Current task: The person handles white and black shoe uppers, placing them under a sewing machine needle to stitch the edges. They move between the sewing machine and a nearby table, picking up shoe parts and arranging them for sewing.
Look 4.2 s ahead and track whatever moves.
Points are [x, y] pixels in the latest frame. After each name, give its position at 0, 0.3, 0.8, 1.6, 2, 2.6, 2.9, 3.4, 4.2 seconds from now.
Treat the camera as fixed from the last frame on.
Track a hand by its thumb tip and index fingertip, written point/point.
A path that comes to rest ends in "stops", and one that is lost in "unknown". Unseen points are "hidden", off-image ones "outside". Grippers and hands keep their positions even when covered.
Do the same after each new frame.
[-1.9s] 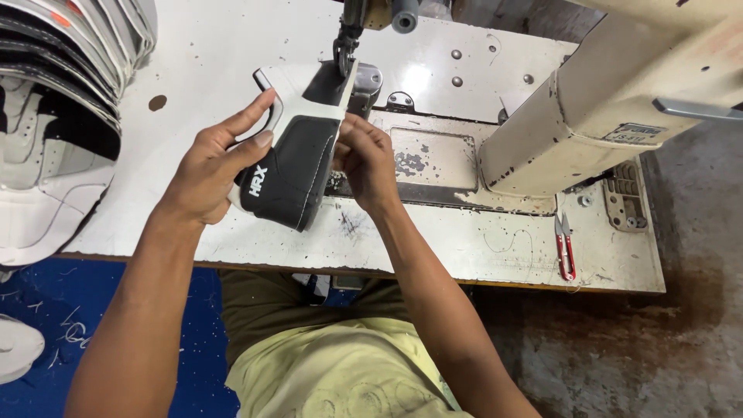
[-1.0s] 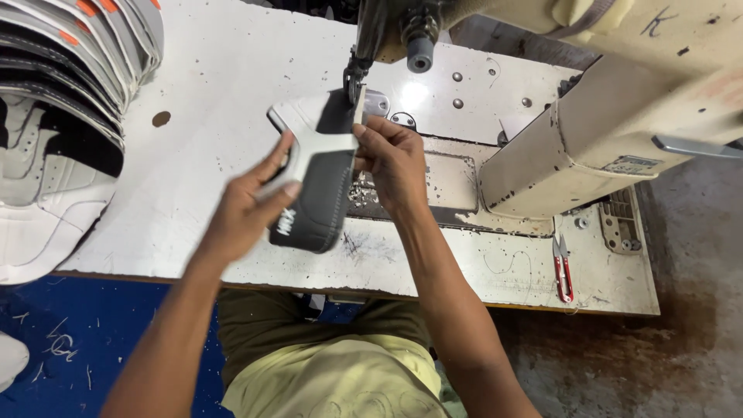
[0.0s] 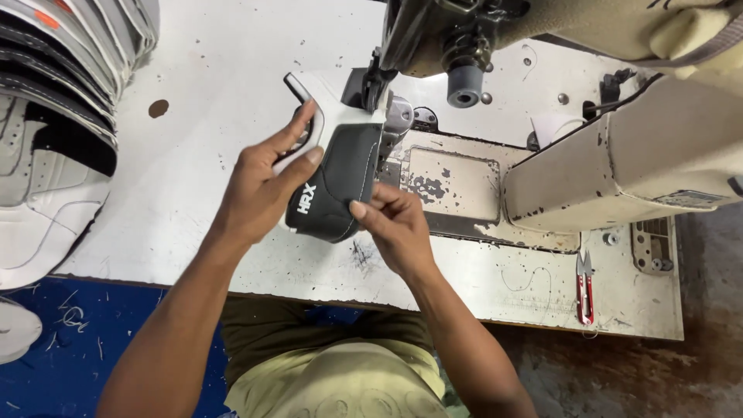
black and white shoe upper: [337, 153] [332, 140] [333, 117] [332, 176] [332, 154] [347, 58] [416, 72] [452, 149] hidden
black and white shoe upper: [49, 195] [49, 195] [49, 195] [49, 195] [61, 193] [356, 188] [346, 144] [338, 124] [335, 96]
left hand: [319, 155]/[313, 107] [314, 185]/[279, 109] [323, 166]/[289, 92] [156, 120]/[113, 81] [6, 253]/[17, 254] [390, 213]/[349, 135] [371, 172]/[354, 110] [340, 159]/[341, 121] [353, 94]/[352, 71]
right hand: [359, 207]/[350, 198] [357, 167]/[354, 166] [346, 177]/[346, 189] [361, 170]/[362, 192] [357, 184]/[361, 206] [409, 145]/[387, 163] [398, 154]/[395, 163] [438, 152]/[441, 130] [356, 151]/[353, 169]

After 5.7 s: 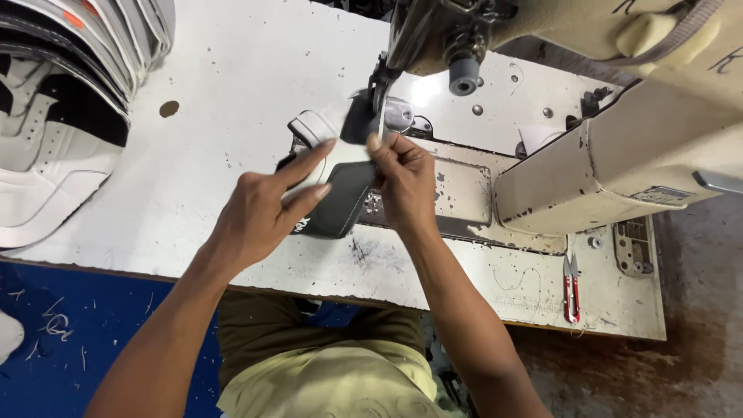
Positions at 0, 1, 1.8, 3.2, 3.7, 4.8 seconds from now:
black and white shoe upper: [337, 168] [340, 126] [332, 165] [411, 138] [461, 189] hidden
black and white shoe upper: [56, 157] [56, 157] [76, 175] [346, 103] [336, 99] [320, 165]
left hand: [331, 192]/[325, 138] [329, 130]/[286, 83] [36, 216]/[42, 219] [347, 143]/[345, 111] [343, 117]/[348, 89] [343, 156]/[335, 114]
right hand: [374, 140]/[366, 147] [366, 160]/[360, 180] [360, 173]/[356, 176] [425, 143]/[434, 117] [505, 198]/[511, 204] [370, 126]/[361, 140]

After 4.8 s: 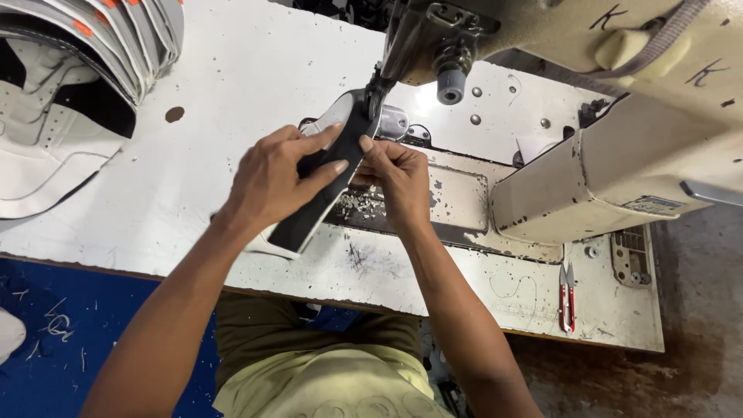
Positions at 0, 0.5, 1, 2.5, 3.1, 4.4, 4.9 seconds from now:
black and white shoe upper: [316, 183] [338, 157] [334, 164] [321, 165] [343, 94] [416, 247] hidden
black and white shoe upper: [58, 130] [58, 130] [58, 130] [74, 158] [350, 208] [345, 174] [335, 117]
left hand: [342, 170]/[334, 130] [341, 144]/[292, 87] [333, 142]/[329, 108] [25, 197]/[35, 205] [391, 237]/[360, 175] [345, 163]/[348, 139] [349, 108]/[351, 89]
right hand: [367, 141]/[359, 154] [348, 197]/[344, 189] [344, 205]/[338, 214] [345, 182]/[347, 204] [386, 178]/[376, 183] [456, 280]/[462, 279] [349, 166]/[340, 167]

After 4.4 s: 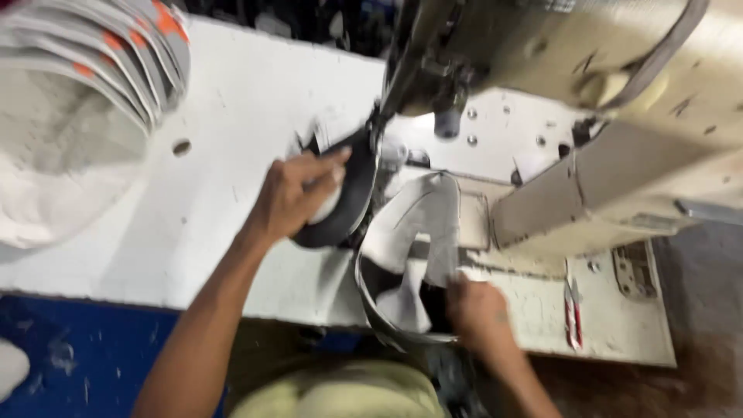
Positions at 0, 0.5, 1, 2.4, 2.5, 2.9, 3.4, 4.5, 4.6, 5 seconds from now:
black and white shoe upper: [339, 186] [328, 130] [313, 129] [322, 185] [319, 178] [319, 145] [317, 139] [312, 110] [316, 89] [247, 119]
white and grey shoe upper with blue and orange trim: [64, 157] [64, 157] [64, 157] [64, 157] [64, 157] [64, 157] [64, 157] [276, 209] [289, 199] [307, 158]
left hand: [339, 175]/[342, 151] [341, 120]/[343, 101] [333, 129]/[327, 109] [313, 176]/[307, 133] [311, 155]/[306, 125] [302, 191]/[264, 124] [333, 135]/[279, 78] [313, 242]/[278, 184] [369, 226]/[326, 174] [328, 184]/[321, 149]
right hand: [453, 287]/[459, 286] [343, 178]/[333, 178] [353, 154]/[345, 160] [352, 196]/[347, 207] [323, 233]/[326, 241] [335, 162]/[332, 185] [309, 208]/[312, 218] [340, 169]/[342, 196] [387, 180]/[361, 169] [351, 170]/[346, 181]

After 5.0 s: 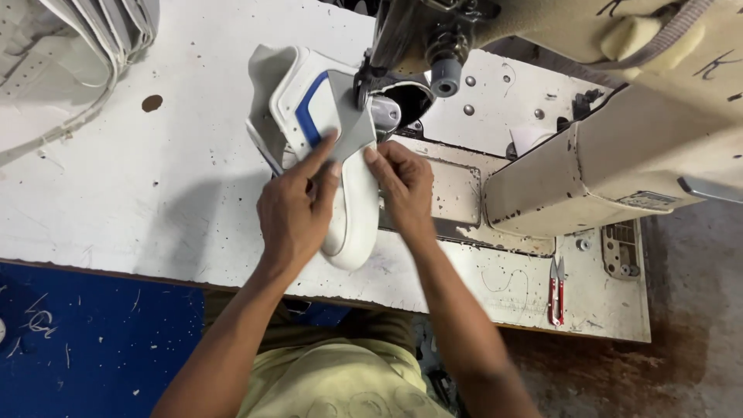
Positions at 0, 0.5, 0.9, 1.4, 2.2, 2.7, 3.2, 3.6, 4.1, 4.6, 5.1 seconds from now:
black and white shoe upper: [409, 99] [409, 99] [409, 99] [409, 99] [409, 99] [409, 99] [409, 99] [409, 99] [282, 89] [541, 402] hidden
white and grey shoe upper with blue and orange trim: [325, 145] [327, 138] [317, 110] [317, 106] [325, 164] [326, 161] [332, 141] [321, 132] [330, 125] [337, 147] [361, 152]
left hand: [339, 172]/[332, 136] [332, 151]/[334, 123] [339, 127]/[339, 103] [338, 80]/[335, 83] [350, 137]/[331, 101] [319, 195]/[309, 136] [325, 130]/[318, 84] [329, 118]/[316, 70] [330, 126]/[312, 82] [326, 129]/[313, 94] [355, 133]/[333, 97]
right hand: [363, 159]/[357, 169] [411, 199]/[418, 187] [362, 176]/[355, 173] [351, 146]/[345, 149] [355, 209]/[345, 210] [358, 158]/[354, 150] [365, 186]/[358, 173] [403, 124]/[405, 107] [403, 122]/[388, 112] [530, 407]/[549, 375] [673, 171]/[726, 137]

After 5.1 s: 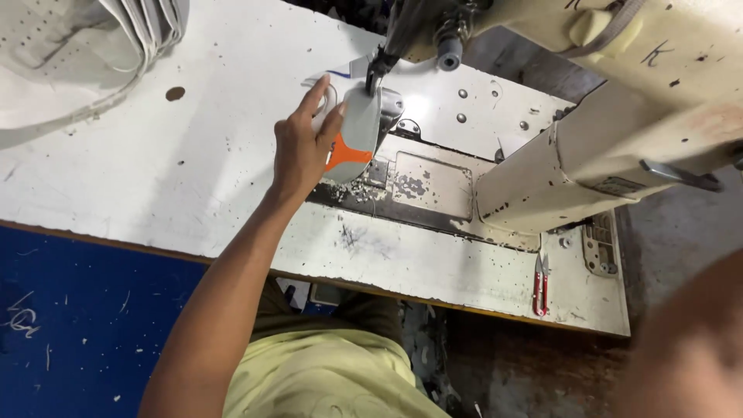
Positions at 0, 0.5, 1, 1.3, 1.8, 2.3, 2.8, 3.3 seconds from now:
white and grey shoe upper with blue and orange trim: [348, 125] [345, 127] [222, 109] [211, 100] stops
metal bobbin cover cap: [391, 103] [391, 103] [391, 103] [391, 103] [408, 80] [403, 91] [381, 89] [370, 91]
left hand: [342, 106]/[324, 76] [339, 117]/[319, 87] [244, 167]/[241, 140] [241, 158]/[198, 123] [242, 154]/[190, 113] [242, 158]/[196, 118] [239, 155]/[197, 118] [237, 153]/[197, 119]

